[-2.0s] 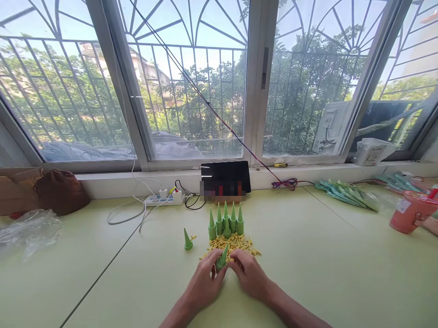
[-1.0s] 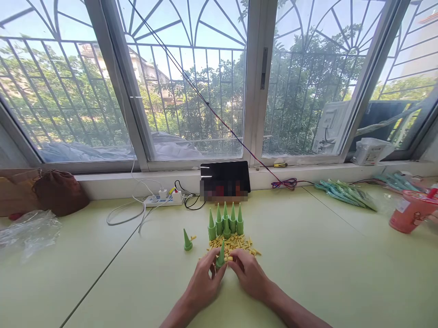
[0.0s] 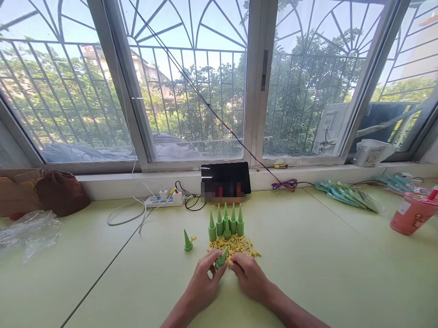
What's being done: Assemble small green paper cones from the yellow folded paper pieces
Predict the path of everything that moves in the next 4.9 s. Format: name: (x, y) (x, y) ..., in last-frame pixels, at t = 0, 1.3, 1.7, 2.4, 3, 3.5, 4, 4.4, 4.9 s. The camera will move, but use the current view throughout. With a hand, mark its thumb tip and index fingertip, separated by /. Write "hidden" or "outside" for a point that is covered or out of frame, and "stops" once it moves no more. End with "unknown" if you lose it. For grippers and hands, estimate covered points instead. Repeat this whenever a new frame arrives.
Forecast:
right hand: (231, 262)/(234, 272) (229, 261)/(231, 274) (229, 264)/(226, 267) (229, 263)/(228, 269) (230, 263)/(229, 272) (230, 263)/(234, 276) (229, 262)/(232, 275) (230, 264)/(230, 269) (230, 264)/(231, 273)

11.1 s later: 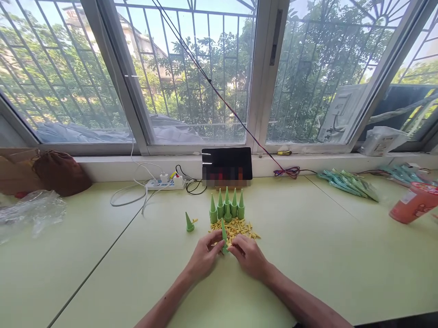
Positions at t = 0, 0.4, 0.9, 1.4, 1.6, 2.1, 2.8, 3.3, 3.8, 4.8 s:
green cone: (224, 240) (225, 241) (223, 240) (220, 241) (220, 241) (220, 242) (194, 227) stops
small yellow piece: (229, 246) (229, 247) (229, 245) (229, 244) (230, 244) (229, 245) (200, 223) stops
left hand: (227, 240)/(232, 235) (229, 241)/(233, 236) (227, 241)/(227, 240) (229, 245)/(227, 247) (229, 246)/(227, 248) (228, 246)/(226, 248) (201, 225)/(199, 230) (199, 226)/(197, 224) (199, 224)/(194, 222) (230, 210)/(230, 208)

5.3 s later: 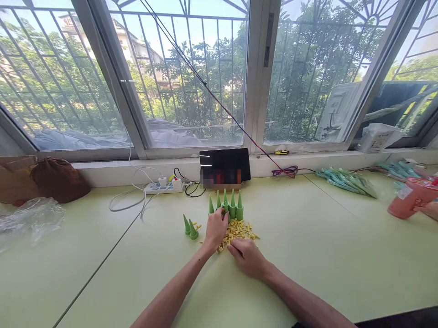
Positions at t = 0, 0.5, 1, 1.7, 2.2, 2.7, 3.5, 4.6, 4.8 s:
green cone: (224, 213) (223, 211) (217, 233) (213, 231) (211, 230) (213, 232) (215, 233) stops
left hand: (227, 211)/(229, 214) (226, 207)/(226, 207) (216, 233)/(213, 242) (214, 226)/(214, 232) (211, 225)/(214, 225) (214, 227)/(216, 228) (216, 227)/(217, 230) (216, 227)/(218, 229) (218, 229)/(217, 235)
right hand: (228, 244)/(236, 257) (229, 244)/(237, 257) (231, 244)/(239, 257) (240, 235)/(236, 233) (234, 244)/(228, 241) (233, 245)/(226, 242) (232, 247)/(228, 248) (233, 241)/(230, 244) (236, 240)/(232, 242)

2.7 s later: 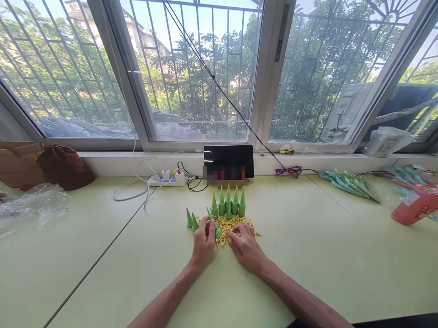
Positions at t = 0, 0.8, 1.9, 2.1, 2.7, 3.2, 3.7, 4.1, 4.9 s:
green cone: (214, 226) (216, 227) (217, 228) (219, 229) (225, 237) (226, 238) (224, 237) stops
left hand: (215, 221)/(217, 222) (217, 222)/(218, 225) (217, 222)/(219, 224) (219, 223)/(218, 230) (227, 230)/(225, 236) (229, 232)/(226, 237) (227, 230)/(223, 234) (224, 227)/(220, 232) (227, 228)/(223, 233)

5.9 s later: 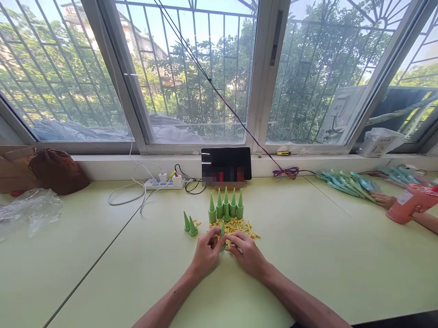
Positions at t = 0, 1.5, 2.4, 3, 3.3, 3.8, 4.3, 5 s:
right hand: (228, 245)/(223, 240) (230, 241)/(229, 250) (232, 239)/(228, 240) (231, 240)/(228, 239) (229, 242)/(225, 239) (230, 241)/(227, 248) (232, 239)/(233, 251) (234, 237)/(231, 246)

